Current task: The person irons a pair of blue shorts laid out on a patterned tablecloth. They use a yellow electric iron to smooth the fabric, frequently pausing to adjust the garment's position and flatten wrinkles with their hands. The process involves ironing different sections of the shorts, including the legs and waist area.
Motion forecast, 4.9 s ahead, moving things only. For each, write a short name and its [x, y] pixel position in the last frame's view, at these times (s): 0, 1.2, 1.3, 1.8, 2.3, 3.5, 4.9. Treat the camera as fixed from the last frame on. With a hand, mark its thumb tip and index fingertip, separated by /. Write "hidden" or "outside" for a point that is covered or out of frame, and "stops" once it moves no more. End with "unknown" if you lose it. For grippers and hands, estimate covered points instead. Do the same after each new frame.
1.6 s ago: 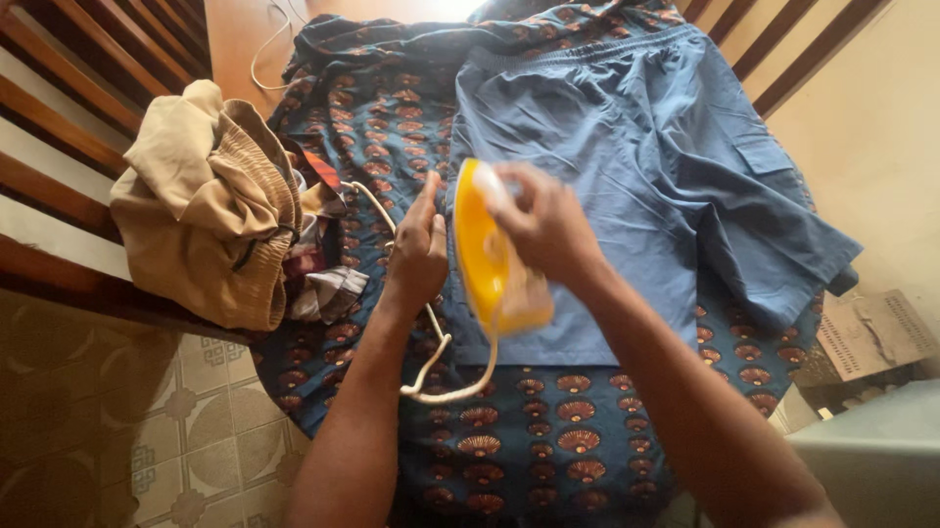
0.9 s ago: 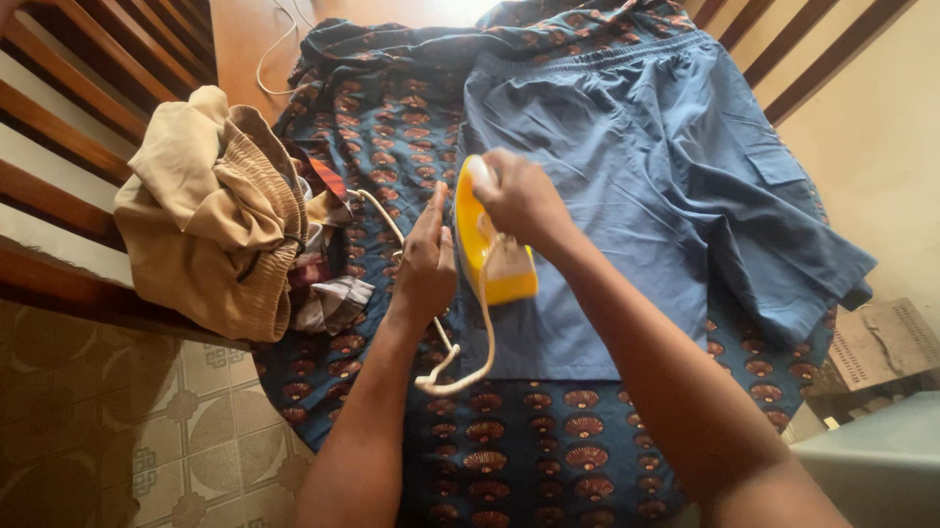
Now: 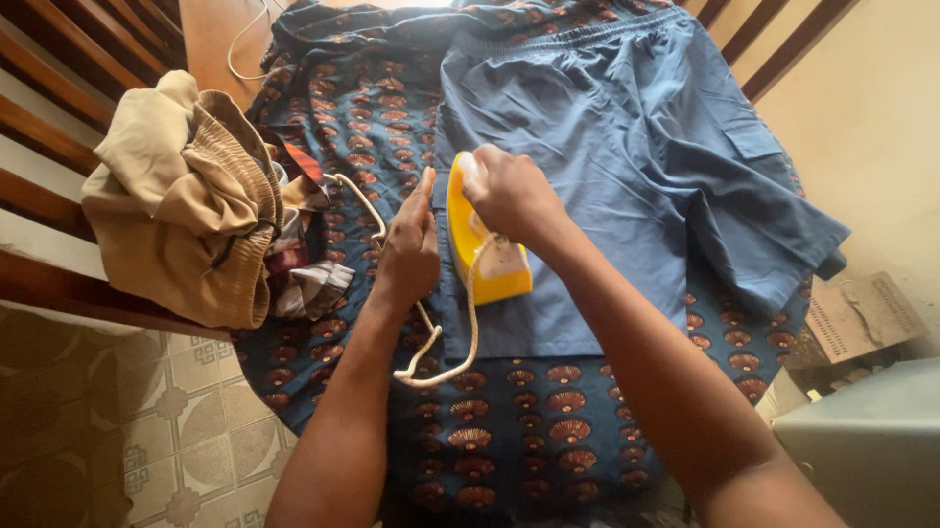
yellow electric iron: [486, 232] [523, 279] [520, 260] [529, 267] [546, 274] [546, 249] [542, 264]
left hand: [426, 216]/[427, 171] [468, 255]/[464, 195] [470, 262]/[464, 201] [474, 273]/[477, 213] [475, 277]/[476, 215] [483, 262]/[469, 193] [477, 251]/[474, 201]
right hand: [467, 170]/[478, 166] [504, 228]/[517, 212] [502, 207]/[519, 186] [520, 223]/[518, 203] [545, 236]/[540, 198] [538, 200]/[537, 165] [535, 216]/[532, 188]

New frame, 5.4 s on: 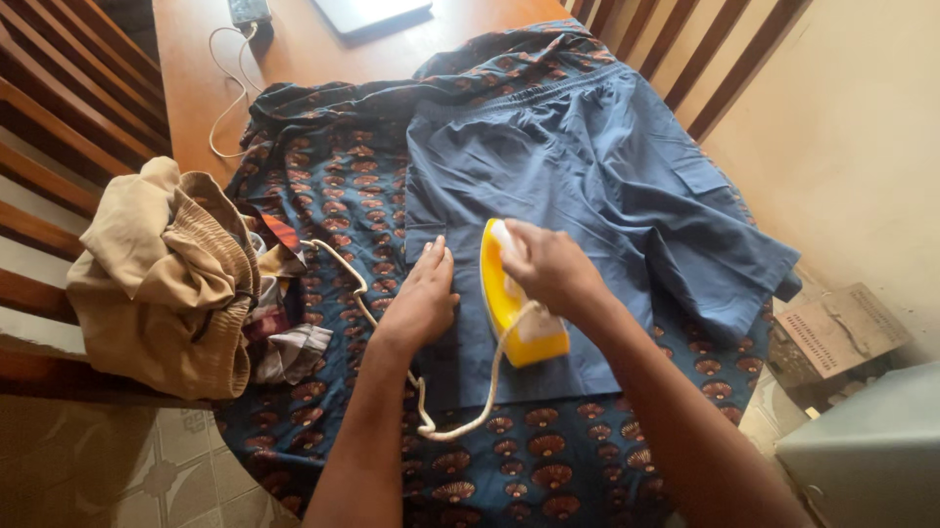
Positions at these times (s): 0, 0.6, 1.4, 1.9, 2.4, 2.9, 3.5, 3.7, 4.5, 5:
yellow electric iron: [520, 295] [524, 281] [538, 315] [553, 314] [558, 308] [560, 289] [546, 245] [535, 257] [508, 228] [501, 229]
left hand: [455, 299]/[446, 249] [457, 301]/[448, 250] [486, 309]/[479, 251] [488, 314]/[481, 257] [487, 314]/[479, 257] [487, 314]/[481, 255] [490, 313]/[482, 257] [488, 313]/[481, 257] [479, 292]/[443, 233] [478, 295]/[440, 238]
right hand: [506, 251]/[506, 219] [510, 238]/[514, 219] [523, 277]/[525, 241] [541, 274]/[543, 239] [545, 270]/[546, 235] [552, 255]/[547, 223] [535, 200]/[533, 182] [520, 216]/[518, 188] [488, 181]/[489, 159] [486, 183]/[486, 165]

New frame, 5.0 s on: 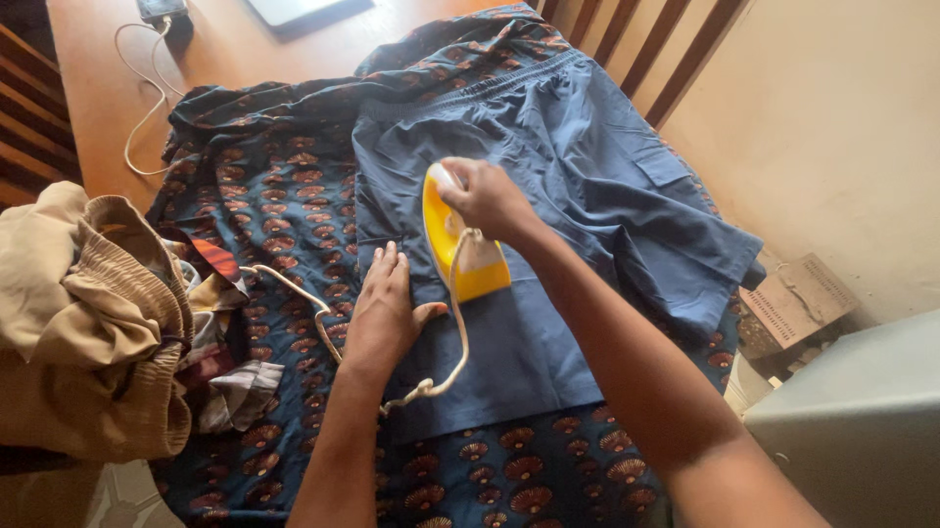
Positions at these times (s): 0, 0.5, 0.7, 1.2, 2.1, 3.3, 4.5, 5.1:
yellow electric iron: [463, 236] [454, 235] [449, 257] [461, 265] [417, 250] [461, 251] [498, 296] [508, 308]
left hand: [444, 309]/[397, 251] [409, 279]/[389, 262] [399, 278]/[391, 264] [403, 281]/[386, 264] [366, 268]/[363, 238] [406, 286]/[406, 243] [451, 297]/[442, 255] [450, 296]/[442, 259]
right hand: [441, 189]/[440, 168] [430, 190]/[425, 166] [430, 217]/[422, 193] [440, 225]/[429, 196] [392, 206]/[387, 181] [438, 209]/[436, 178] [479, 261]/[480, 222] [487, 275]/[488, 232]

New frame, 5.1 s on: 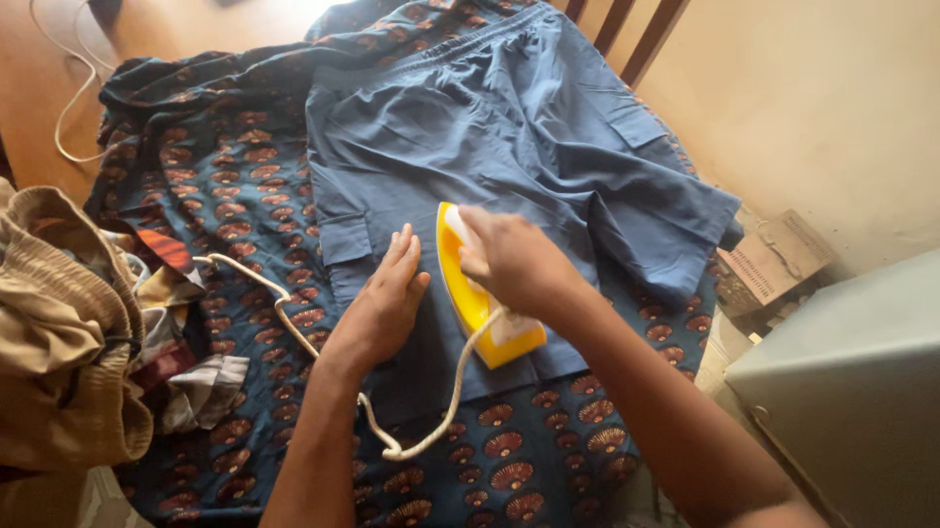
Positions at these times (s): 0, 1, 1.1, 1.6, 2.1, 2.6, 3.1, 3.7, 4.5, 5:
yellow electric iron: [486, 287] [510, 296] [507, 278] [522, 298] [532, 295] [520, 243] [535, 265] [532, 252] [545, 279] [530, 277]
left hand: [426, 278]/[417, 239] [437, 290]/[436, 252] [436, 291]/[437, 252] [440, 293]/[440, 253] [446, 302]/[449, 254] [449, 298]/[450, 252] [452, 301]/[450, 255] [454, 300]/[453, 253] [460, 310]/[454, 251] [463, 309]/[460, 252]
right hand: [463, 254]/[462, 209] [493, 263]/[493, 218] [485, 241]/[488, 196] [502, 258]/[499, 214] [515, 260]/[514, 216] [504, 203]/[499, 170] [521, 230]/[515, 193] [517, 214]/[510, 175] [533, 240]/[531, 204] [516, 244]/[515, 204]

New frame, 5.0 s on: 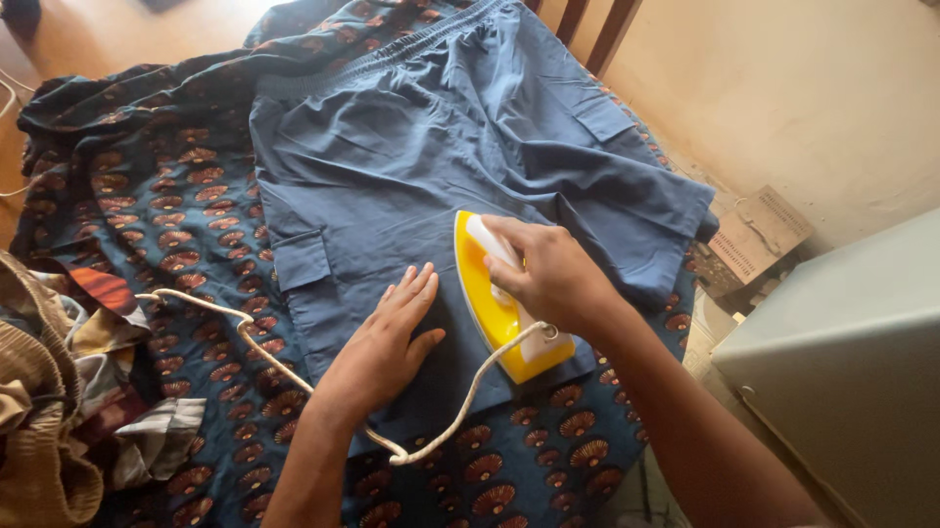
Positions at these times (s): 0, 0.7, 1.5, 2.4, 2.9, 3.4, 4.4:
yellow electric iron: [508, 298] [564, 324] [566, 319] [521, 336] [494, 324] [464, 334] [407, 396]
left hand: [441, 334]/[434, 272] [445, 334]/[436, 274] [457, 346]/[453, 286] [454, 343]/[450, 287] [423, 330]/[417, 282] [403, 321]/[399, 276] [335, 297]/[334, 279]
right hand: [491, 264]/[488, 220] [547, 290]/[550, 236] [551, 287]/[548, 233] [503, 301]/[496, 254] [479, 287]/[473, 243] [441, 298]/[435, 248] [374, 353]/[368, 305]

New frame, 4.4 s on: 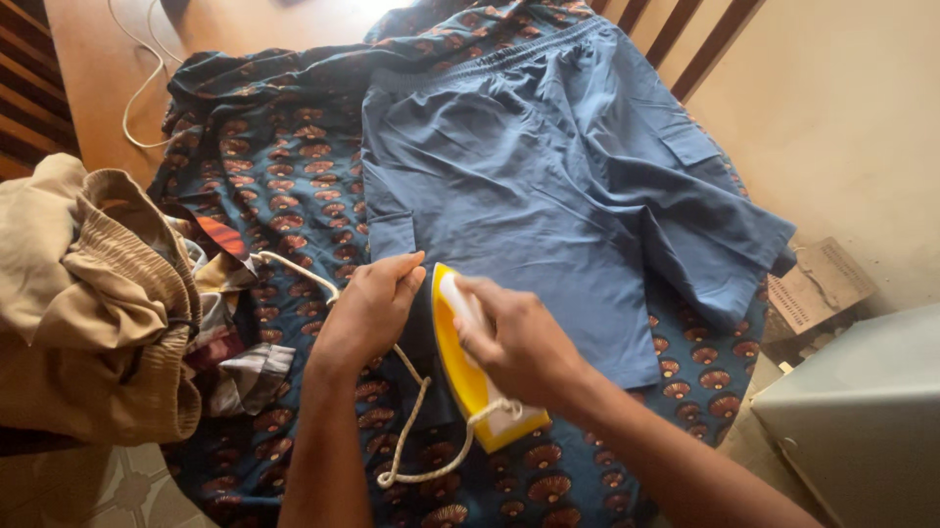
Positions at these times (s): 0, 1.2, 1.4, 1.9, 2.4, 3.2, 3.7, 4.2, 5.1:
yellow electric iron: [483, 359] [458, 386] [443, 355] [434, 378] [488, 332] [499, 222] [473, 183] [471, 205] [462, 199]
left hand: [422, 267]/[419, 253] [401, 238]/[391, 271] [395, 236]/[384, 277] [380, 239]/[394, 245] [419, 252]/[427, 243] [439, 257]/[434, 253] [433, 240]/[424, 223] [435, 202]/[415, 172] [414, 186]/[405, 178]
right hand: [460, 316]/[456, 275] [427, 348]/[420, 301] [422, 322]/[417, 284] [408, 349]/[403, 300] [469, 299]/[468, 256] [480, 173]/[482, 150] [451, 136]/[448, 115] [449, 157]/[446, 134] [437, 151]/[431, 132]

